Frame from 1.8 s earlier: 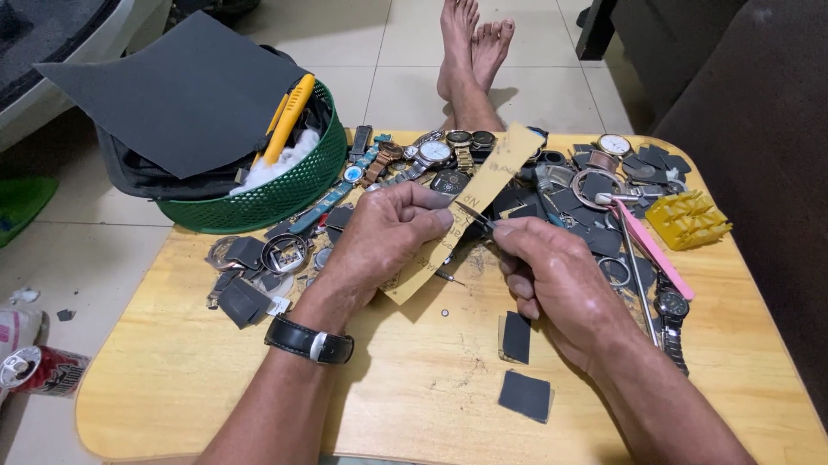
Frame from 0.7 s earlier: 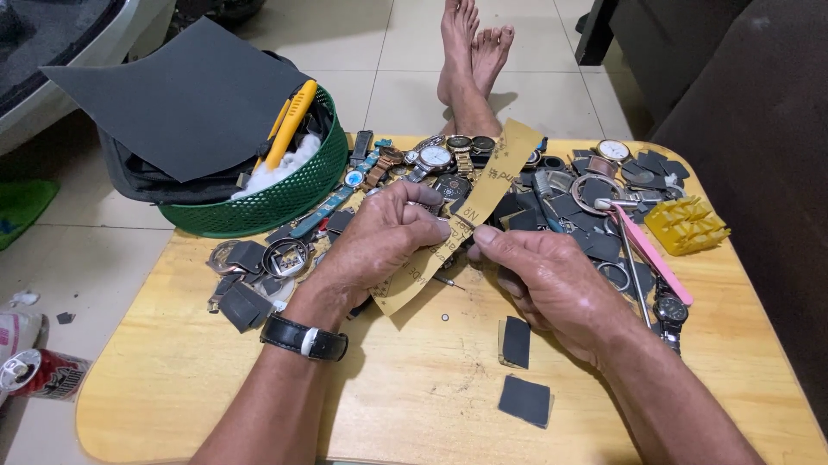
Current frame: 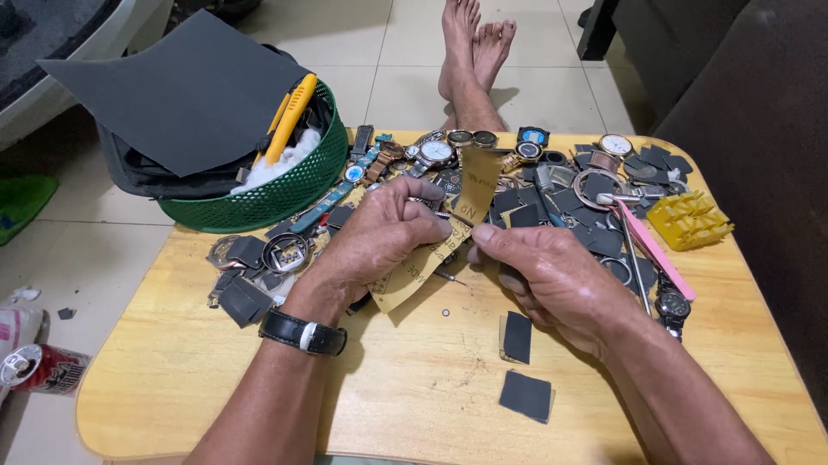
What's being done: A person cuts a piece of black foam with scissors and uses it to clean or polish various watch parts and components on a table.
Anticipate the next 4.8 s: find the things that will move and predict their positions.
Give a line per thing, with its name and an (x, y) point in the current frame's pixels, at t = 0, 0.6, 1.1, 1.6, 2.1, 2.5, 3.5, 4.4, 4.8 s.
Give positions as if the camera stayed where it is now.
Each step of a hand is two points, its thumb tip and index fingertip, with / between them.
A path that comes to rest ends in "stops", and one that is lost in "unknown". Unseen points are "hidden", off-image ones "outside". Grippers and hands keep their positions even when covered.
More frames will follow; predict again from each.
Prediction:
black thread snips: (466, 225) (488, 228) (508, 231) (519, 192) (519, 201) (513, 204) (532, 202) (478, 221) (460, 219)
tan-backed black sandpaper strip: (454, 230) (452, 241) (446, 234) (452, 259) (465, 245) (460, 252) (468, 228) (409, 300) (409, 300)
left hand: (440, 234)/(436, 201) (440, 240)/(441, 202) (438, 238)/(447, 205) (467, 244)/(475, 227) (457, 203)/(461, 182) (460, 207)/(465, 184) (447, 228)/(455, 242) (405, 212)/(416, 222) (402, 207)/(415, 221)
right hand: (477, 229)/(477, 267) (477, 232)/(478, 268) (472, 231)/(488, 249) (503, 191)/(505, 236) (486, 222)/(496, 234) (476, 231)/(495, 243) (487, 216)/(506, 232) (486, 205)/(469, 244) (468, 220)/(459, 262)

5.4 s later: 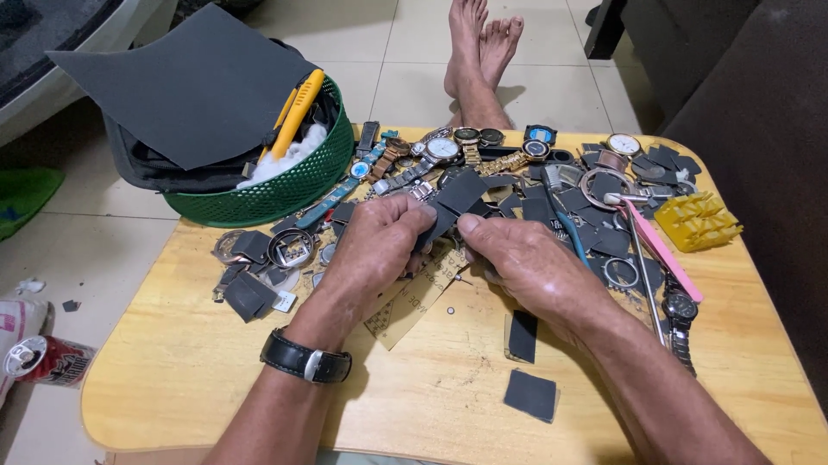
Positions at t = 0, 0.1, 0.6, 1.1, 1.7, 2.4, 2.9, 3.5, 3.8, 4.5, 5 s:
black thread snips: (461, 217) (459, 218) (452, 221) (496, 214) (496, 211) hidden hidden (441, 229) (473, 243) (511, 253) (516, 273)
tan-backed black sandpaper strip: (414, 297) (414, 297) (414, 297) (414, 308) (435, 234) (444, 206) (440, 212) (422, 232) (430, 233) (450, 235) (448, 241)
small folded black sandpaper piece: (455, 198) (461, 196) hidden hidden hidden hidden hidden hidden hidden hidden (523, 217)
left hand: (424, 215)/(435, 231) (426, 218)/(437, 235) (414, 216)/(421, 232) (426, 254)/(409, 250) (416, 251)/(412, 250) (413, 223)/(399, 196) (412, 224)/(400, 195) (404, 228)/(398, 202) (407, 222)/(421, 211) (439, 246)/(432, 224) (421, 214)/(417, 211)
right hand: (472, 220)/(464, 263) (469, 221)/(462, 263) (457, 217)/(465, 270) (500, 190)/(485, 237) (505, 189)/(486, 238) (467, 213)/(466, 264) (461, 222)/(463, 271) (455, 223)/(465, 278) (463, 222)/(470, 274) (498, 263)/(511, 281) (517, 239)/(544, 213)

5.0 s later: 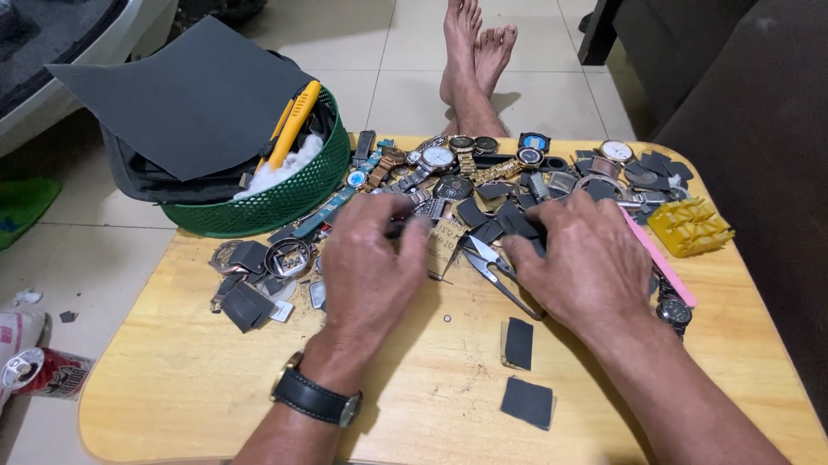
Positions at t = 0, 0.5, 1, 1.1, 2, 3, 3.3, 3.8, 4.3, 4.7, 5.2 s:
black thread snips: (497, 274) (497, 274) (497, 274) (497, 274) (530, 295) (496, 281) stops
small folded black sandpaper piece: (517, 222) (535, 206) (507, 211) (521, 207) (556, 204) (550, 213) (541, 218) (529, 215) (529, 215) (511, 225) (512, 223)
silver metal watch band: hidden hidden hidden hidden hidden hidden hidden hidden (440, 211) (488, 221) (488, 242)
left hand: (416, 220)/(412, 217) (403, 195)/(398, 185) (490, 229)/(487, 205) (492, 240)/(489, 211) (505, 292)/(517, 285) (447, 209)/(445, 201) (445, 251)/(436, 215) (420, 235)/(418, 233) (446, 228)/(441, 238) (476, 228)/(486, 232) (496, 250)/(511, 220)
right hand: (512, 244)/(538, 218) (556, 195)/(555, 200) (525, 217)/(529, 214) (533, 216)/(541, 197) (553, 217)/(576, 172) (538, 220)/(552, 190) (524, 225)/(533, 198) (524, 224)/(525, 197) (525, 225)/(529, 197) (516, 225)/(518, 195) (500, 233)/(507, 197)

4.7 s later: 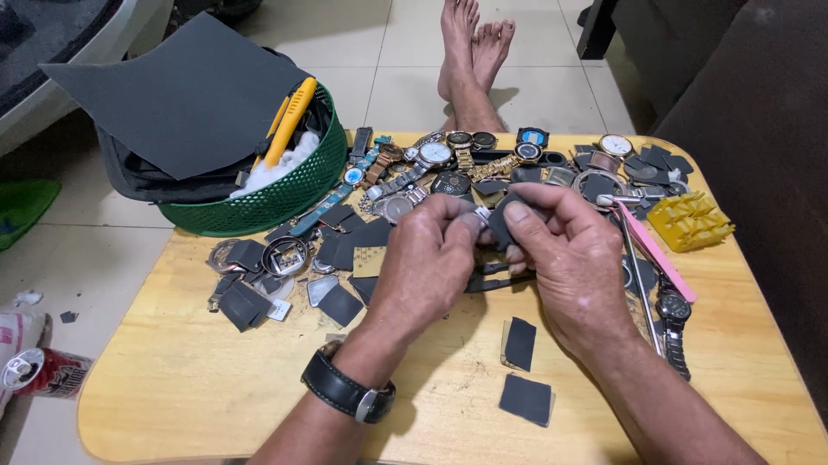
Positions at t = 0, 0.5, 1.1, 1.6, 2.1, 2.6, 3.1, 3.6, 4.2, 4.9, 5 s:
black thread snips: (493, 276) (493, 276) (512, 271) (527, 267) (520, 159) (643, 231) (630, 239) (612, 249) stops
small folded black sandpaper piece: (506, 220) (507, 218) (511, 210) (569, 181) (556, 183) (544, 186) (533, 188) (496, 228) (485, 235) (493, 215) (488, 227)
silver metal watch band: (483, 216) (483, 237) (506, 253) (553, 232) (519, 241) (523, 235) (526, 228) (499, 252) (487, 257) (490, 235) (486, 243)
left hand: (470, 223)/(481, 228) (491, 245)/(506, 215) (501, 270)/(491, 202) (500, 279)/(501, 274) (500, 174)/(509, 153) (620, 213)/(658, 219) (510, 241)/(508, 234) (477, 246)/(496, 263) (465, 242)/(488, 258) (466, 249)/(489, 258) (472, 255)/(493, 258)
right hand: (511, 219)/(513, 190) (495, 228)/(502, 192) (501, 222)/(514, 185) (566, 185)/(571, 162) (492, 245)/(491, 242) (498, 267)/(500, 269) (541, 192)/(553, 182) (504, 208)/(508, 194) (481, 210)/(492, 201) (475, 216)/(484, 188) (491, 203)/(493, 188)

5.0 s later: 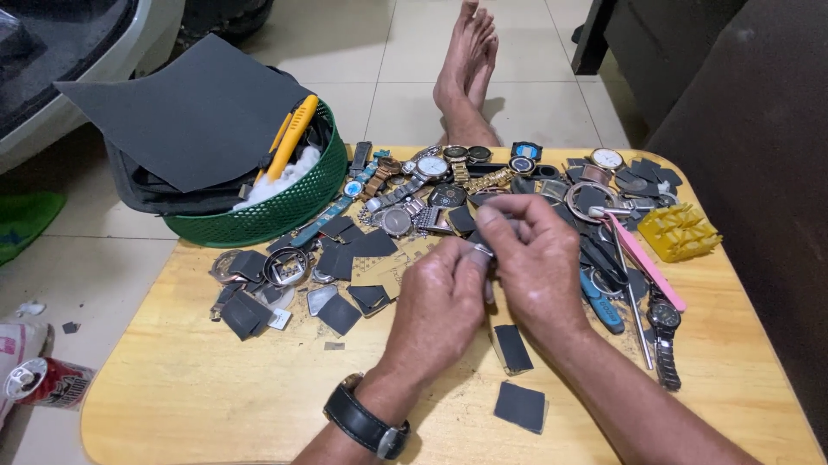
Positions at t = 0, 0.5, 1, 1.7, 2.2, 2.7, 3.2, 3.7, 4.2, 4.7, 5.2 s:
small folded black sandpaper piece: (484, 236) (477, 234) (484, 234) (478, 230) (486, 235) (480, 231) (487, 235) (486, 234) (466, 229) (488, 227) (487, 224)
left hand: (469, 263)/(489, 266) (483, 260)/(487, 279) (490, 269)/(494, 287) (466, 261)/(487, 265) (472, 265)/(493, 268) (464, 261)/(483, 264) (484, 264)/(495, 282) (491, 261)/(498, 270) (473, 255)/(484, 265) (492, 265)/(505, 276) (476, 252)/(490, 265)
right hand: (486, 213)/(488, 199) (471, 229)/(468, 213) (480, 224)/(482, 211) (481, 224)/(489, 193) (493, 221)/(499, 200) (477, 229)/(498, 196) (491, 228)/(502, 198) (489, 230)/(498, 191) (474, 235)/(472, 214) (493, 220)/(498, 199) (477, 234)/(494, 188)

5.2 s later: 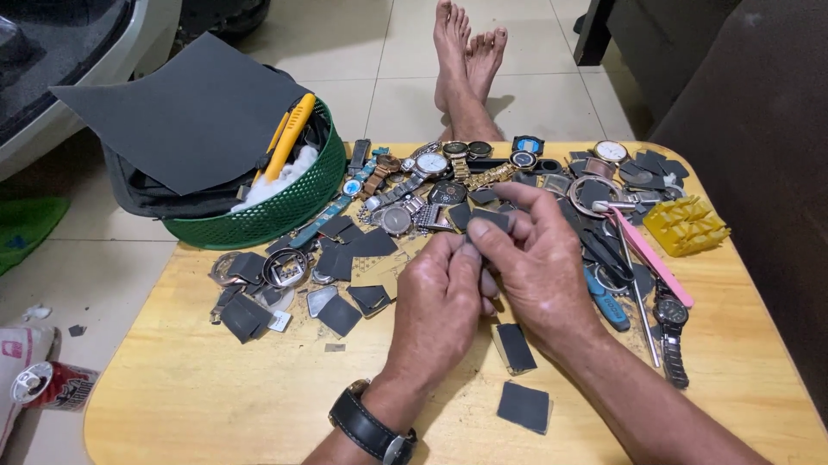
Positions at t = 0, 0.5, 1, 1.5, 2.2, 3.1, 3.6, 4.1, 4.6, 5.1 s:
small folded black sandpaper piece: (486, 223) (485, 231) (472, 232) (486, 232) (483, 236) (485, 239) (487, 231) (472, 244) (484, 234) (477, 243)
silver metal watch band: (496, 252) (495, 251) hidden hidden (484, 251) (491, 226) (487, 250) (477, 229) (476, 246) hidden
left hand: (476, 251)/(490, 264) (490, 267)/(499, 278) (466, 254)/(488, 259) (467, 254)/(489, 258) (480, 255)/(492, 266) (475, 259)/(492, 259) (484, 263)/(497, 269) (467, 249)/(482, 248) (473, 253)/(487, 261) (475, 259)/(484, 266)
right hand: (476, 233)/(493, 187) (489, 218)/(498, 211) (474, 217)/(490, 194) (485, 219)/(499, 196) (489, 227)/(497, 215) (484, 236)/(486, 201) (493, 220)/(506, 204) (476, 238)/(490, 197) (487, 225)/(498, 204) (481, 236)/(491, 203)

